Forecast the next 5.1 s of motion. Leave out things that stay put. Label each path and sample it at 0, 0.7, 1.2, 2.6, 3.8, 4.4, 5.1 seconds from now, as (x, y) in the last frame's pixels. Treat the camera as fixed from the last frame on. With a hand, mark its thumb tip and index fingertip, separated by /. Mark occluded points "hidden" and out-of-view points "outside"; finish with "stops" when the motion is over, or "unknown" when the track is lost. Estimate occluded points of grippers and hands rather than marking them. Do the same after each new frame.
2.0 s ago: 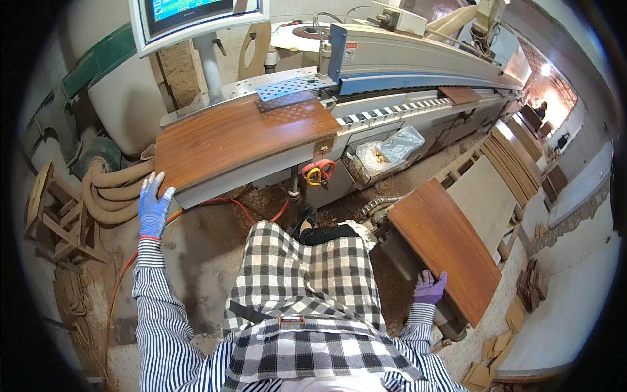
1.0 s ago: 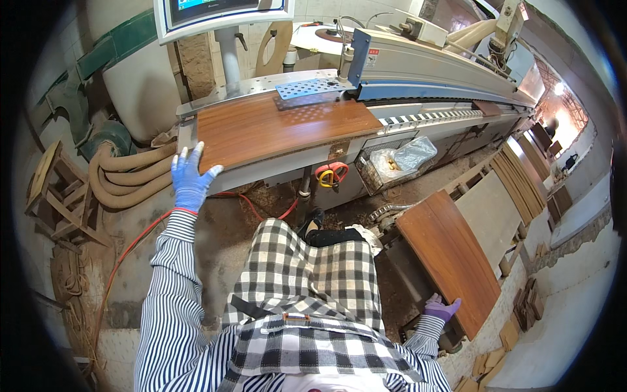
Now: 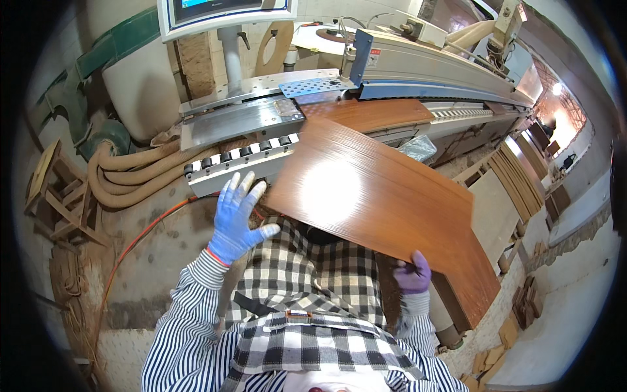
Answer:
brown wood-grain panel: (372, 191) (266, 142) (271, 129) (274, 129) (292, 126) (339, 120) (470, 108)
brown wood-grain panel: (470, 279) (470, 279) (455, 252) (448, 253) (448, 255) (446, 257) (350, 187)
left hand: (278, 227)/(260, 183) (210, 188)/(188, 166) (219, 168)/(197, 149) (213, 171)/(195, 150) (209, 169)/(196, 148) (266, 155)/(250, 130) (273, 237)/(256, 192)
right hand: (416, 253)/(409, 247) (344, 181)/(330, 176) (432, 258)/(449, 248) (448, 281)/(439, 279) (462, 297)/(445, 293) (457, 306)/(447, 302) (408, 234)/(397, 227)

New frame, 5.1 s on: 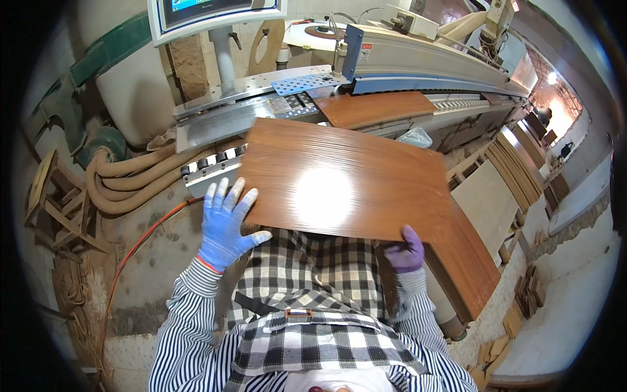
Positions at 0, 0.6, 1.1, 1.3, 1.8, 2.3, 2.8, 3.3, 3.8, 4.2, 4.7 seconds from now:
brown wood-grain panel: (345, 181) (256, 139) (257, 128) (259, 127) (258, 127) (261, 126) (260, 127) (263, 127) (296, 120) (327, 117) (474, 98)
brown wood-grain panel: (465, 260) (465, 260) (454, 244) (450, 244) (442, 247) (443, 248) (443, 250) (442, 250) (441, 250) (441, 252) (391, 199)
left hand: (271, 235)/(252, 191) (199, 191)/(179, 169) (209, 171)/(186, 154) (209, 171)/(185, 154) (207, 173)/(184, 154) (195, 177)/(178, 159) (181, 181)/(172, 165) (183, 179)/(172, 162) (226, 162)/(211, 143) (261, 153)/(247, 130) (263, 205)/(247, 167)
right hand: (406, 226)/(395, 220) (346, 181)/(335, 174) (431, 253)/(447, 241) (430, 257)/(442, 247) (454, 274)/(441, 272) (455, 276)/(448, 274) (452, 277)/(441, 275) (457, 284)/(442, 281) (460, 287)/(446, 284) (458, 295)/(449, 289) (435, 259)/(428, 249)

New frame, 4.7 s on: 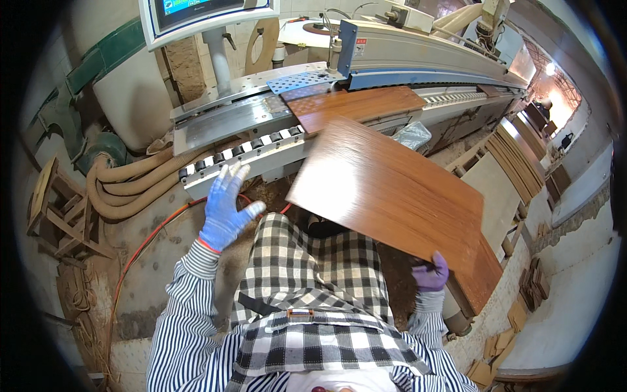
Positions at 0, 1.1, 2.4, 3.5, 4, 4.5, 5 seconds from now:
brown wood-grain panel: (390, 194) (257, 125) (260, 125) (267, 124) (293, 117) (452, 90) (452, 90)
brown wood-grain panel: (477, 277) (453, 238) (449, 242) (450, 242) (449, 244) (446, 246) (376, 190)
left hand: (261, 205)/(244, 168) (199, 176)/(180, 158) (190, 180)/(173, 162) (187, 180)/(173, 160) (223, 165)/(207, 144) (245, 161)/(227, 135) (256, 219)/(234, 181)
right hand: (437, 253)/(430, 244) (426, 227)/(441, 213) (458, 274)/(451, 277) (458, 274)/(447, 275) (454, 276)/(439, 275) (462, 291)/(453, 286) (433, 245)/(425, 238)

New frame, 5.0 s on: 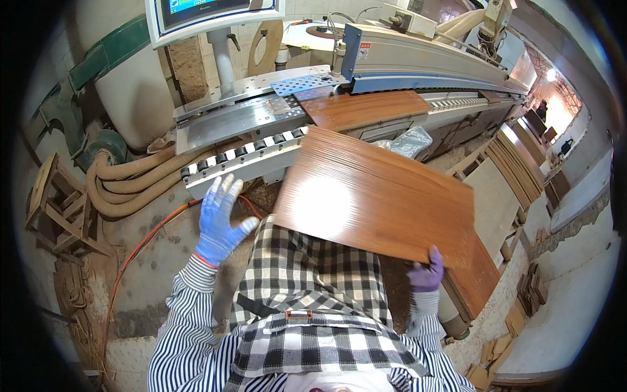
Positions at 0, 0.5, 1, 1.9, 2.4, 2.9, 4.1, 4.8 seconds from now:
brown wood-grain panel: (377, 194) (263, 158) (252, 122) (264, 121) (266, 121) (265, 124) (306, 117) (454, 95)
brown wood-grain panel: (472, 274) (472, 274) (472, 274) (448, 248) stops
left hand: (257, 220)/(237, 182) (203, 217)/(180, 193) (207, 175)/(184, 157) (209, 172)/(185, 156) (202, 175)/(183, 158) (181, 182)/(171, 167) (238, 160)/(221, 143) (204, 167)/(196, 167)
right hand: (432, 249)/(425, 242) (310, 173)/(302, 176) (409, 217)/(415, 207) (439, 271)/(429, 269) (452, 276)/(446, 278) (452, 275)/(445, 279) (452, 277)/(443, 275) (458, 292)/(448, 288)

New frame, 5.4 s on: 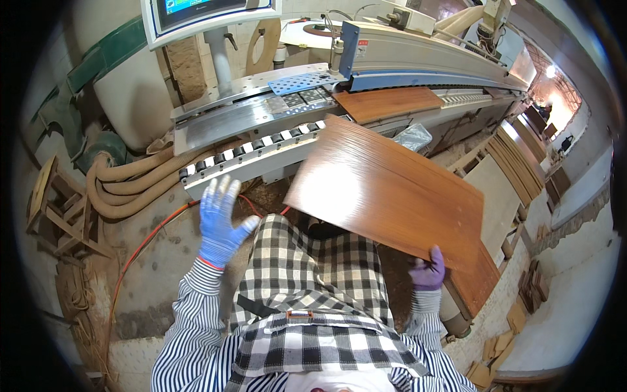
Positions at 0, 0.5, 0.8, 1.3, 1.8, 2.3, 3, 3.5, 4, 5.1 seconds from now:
brown wood-grain panel: (388, 189) (276, 154) (266, 126) (279, 118) (273, 116) (284, 116) (276, 117) (276, 121) (311, 114) (451, 75)
brown wood-grain panel: (476, 281) (476, 281) (476, 281) (452, 243) (460, 238) (457, 239) (453, 242) (451, 243) (450, 243) (386, 191)
left hand: (255, 218)/(232, 182) (209, 214)/(188, 192) (203, 187)/(183, 171) (208, 172)/(188, 157) (208, 172)/(189, 157) (208, 172)/(188, 157) (190, 182)/(175, 165) (183, 182)/(173, 167) (230, 162)/(214, 146) (220, 204)/(192, 177)
right hand: (435, 246)/(427, 241) (315, 172)/(305, 177) (366, 185)/(356, 184) (441, 261)/(436, 262) (440, 252)/(437, 254) (438, 255)/(452, 244) (459, 279)/(452, 277) (459, 280)/(444, 278) (460, 282)/(445, 279) (435, 245)/(427, 238)

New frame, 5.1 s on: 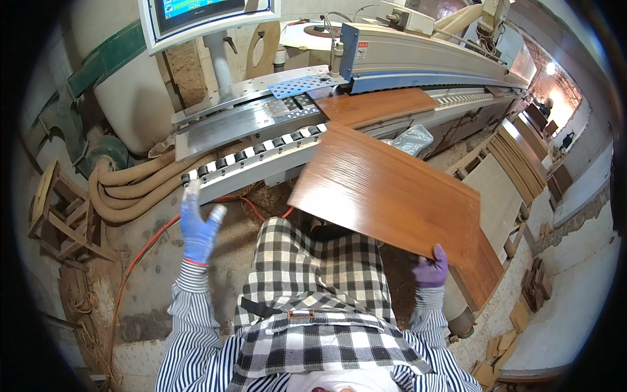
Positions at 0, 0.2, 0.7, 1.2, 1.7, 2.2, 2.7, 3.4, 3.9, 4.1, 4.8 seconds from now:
brown wood-grain panel: (388, 193) (331, 178) (255, 147) (259, 134) (260, 133) (261, 132) (262, 134) (269, 131) (306, 123) (324, 121) (373, 107)
brown wood-grain panel: (479, 275) (479, 275) (479, 275) (457, 237) (453, 238) (454, 243) (454, 243) (454, 242) (452, 243) (453, 247) (428, 211)
left hand: (224, 208)/(195, 181) (247, 235)/(220, 197) (194, 204)/(176, 188) (199, 183)/(184, 169) unknown
right hand: (437, 246)/(429, 239) (385, 214)/(376, 209) (324, 170)/(312, 167) (432, 243)/(450, 231) (424, 258)/(432, 252) (457, 274)/(442, 271) (457, 273)/(442, 271) (458, 273)/(442, 271) (452, 274)/(437, 271) (456, 283)/(444, 277) (462, 269)/(455, 262)

